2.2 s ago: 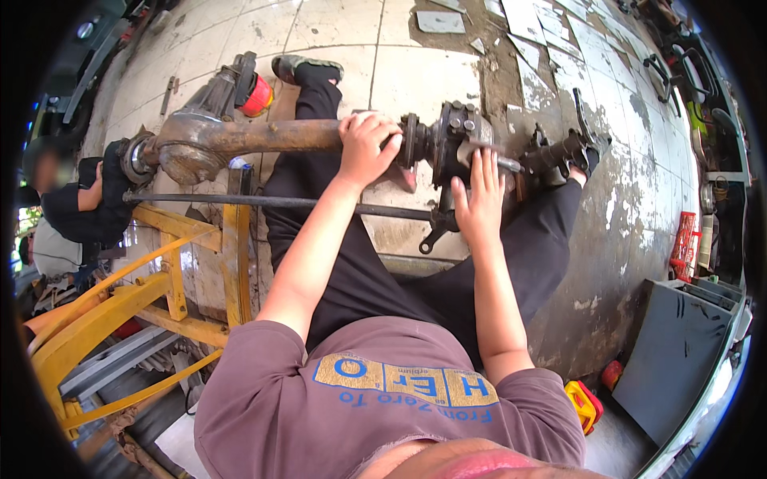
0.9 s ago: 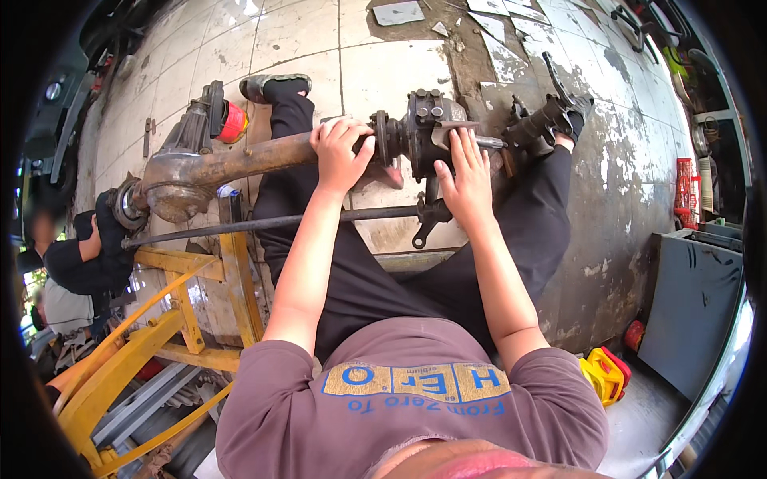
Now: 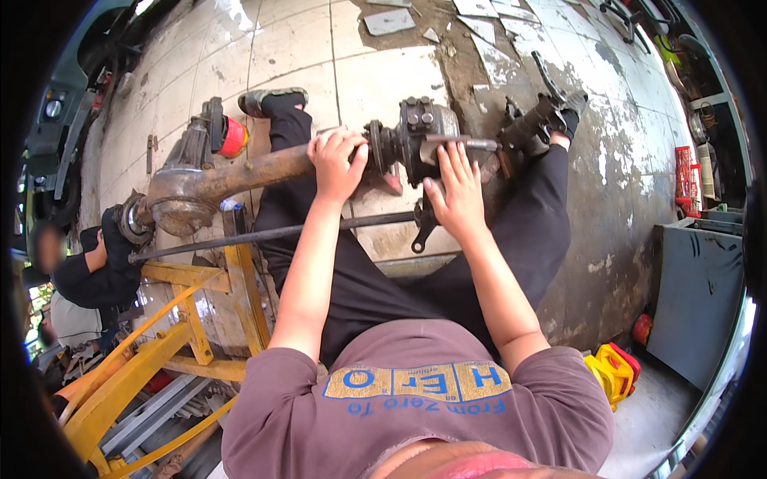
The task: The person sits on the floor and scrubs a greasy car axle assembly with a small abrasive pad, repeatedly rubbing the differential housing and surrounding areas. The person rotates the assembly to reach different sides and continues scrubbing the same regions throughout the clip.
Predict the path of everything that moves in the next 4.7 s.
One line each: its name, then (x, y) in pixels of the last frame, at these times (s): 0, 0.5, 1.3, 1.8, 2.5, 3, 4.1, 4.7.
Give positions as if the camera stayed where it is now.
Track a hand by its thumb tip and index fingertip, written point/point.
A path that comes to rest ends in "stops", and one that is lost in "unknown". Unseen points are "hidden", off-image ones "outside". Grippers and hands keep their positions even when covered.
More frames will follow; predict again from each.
right hand: (426, 183)/(442, 148) (431, 171)/(448, 136) (428, 184)/(443, 151) (429, 167)/(445, 133) (428, 173)/(446, 137) (428, 184)/(445, 149) (430, 172)/(444, 138) (430, 176)/(445, 143)

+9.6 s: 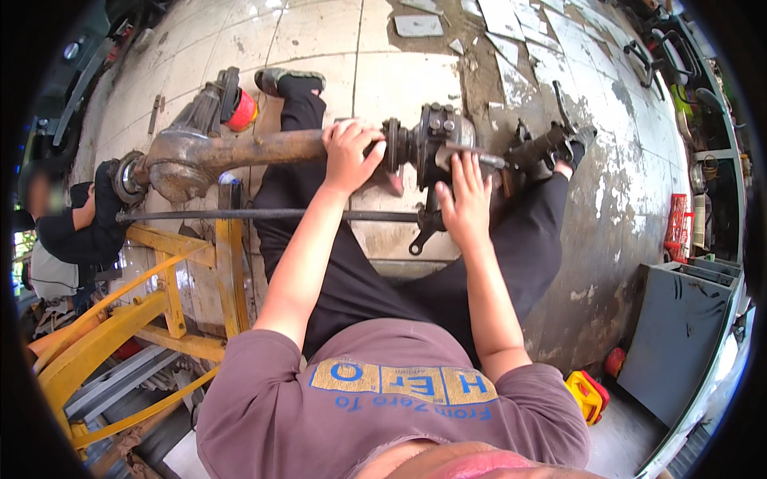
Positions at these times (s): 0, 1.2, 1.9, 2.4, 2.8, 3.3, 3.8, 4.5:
right hand: (437, 187)/(455, 158) (440, 175)/(462, 145) (436, 179)/(458, 148) (435, 185)/(455, 153) (435, 174)/(459, 141) (428, 197)/(452, 159) (434, 188)/(457, 150) (432, 189)/(456, 151)

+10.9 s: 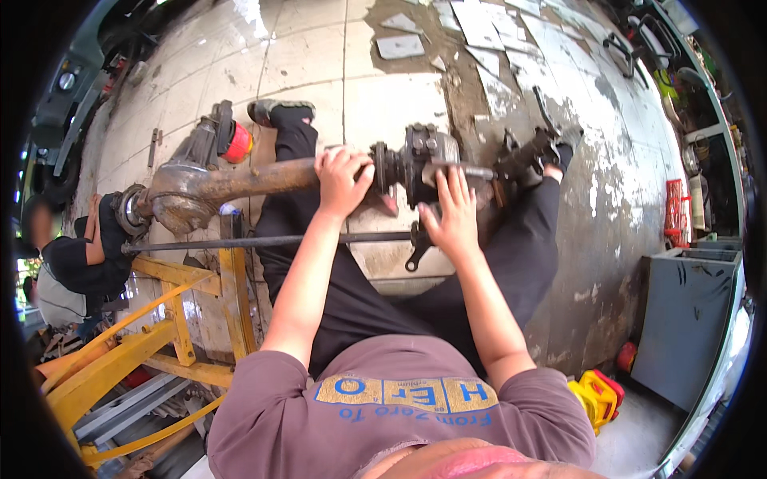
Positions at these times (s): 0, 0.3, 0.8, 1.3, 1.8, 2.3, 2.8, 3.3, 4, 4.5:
small folded abrasive pad: (441, 169) (439, 170) (443, 148) (453, 159) (454, 130) (458, 134) (446, 145) (452, 158) (470, 141) (454, 168)
left hand: (371, 168)/(367, 164) (370, 165)/(367, 160) (370, 161)/(367, 157) (370, 164)/(368, 159) (363, 165)/(360, 159) (359, 163)/(354, 155) (369, 170)/(364, 153) (388, 172)/(380, 147) (399, 155)/(390, 139) (383, 160)/(376, 146)
right hand: (420, 208)/(440, 171) (420, 207)/(437, 171) (429, 184)/(442, 153) (452, 172)/(455, 158) (460, 151)/(457, 137) (457, 156)/(453, 136) (450, 163)/(448, 151) (456, 173)/(455, 160) (468, 166)/(475, 140) (453, 183)/(458, 163)

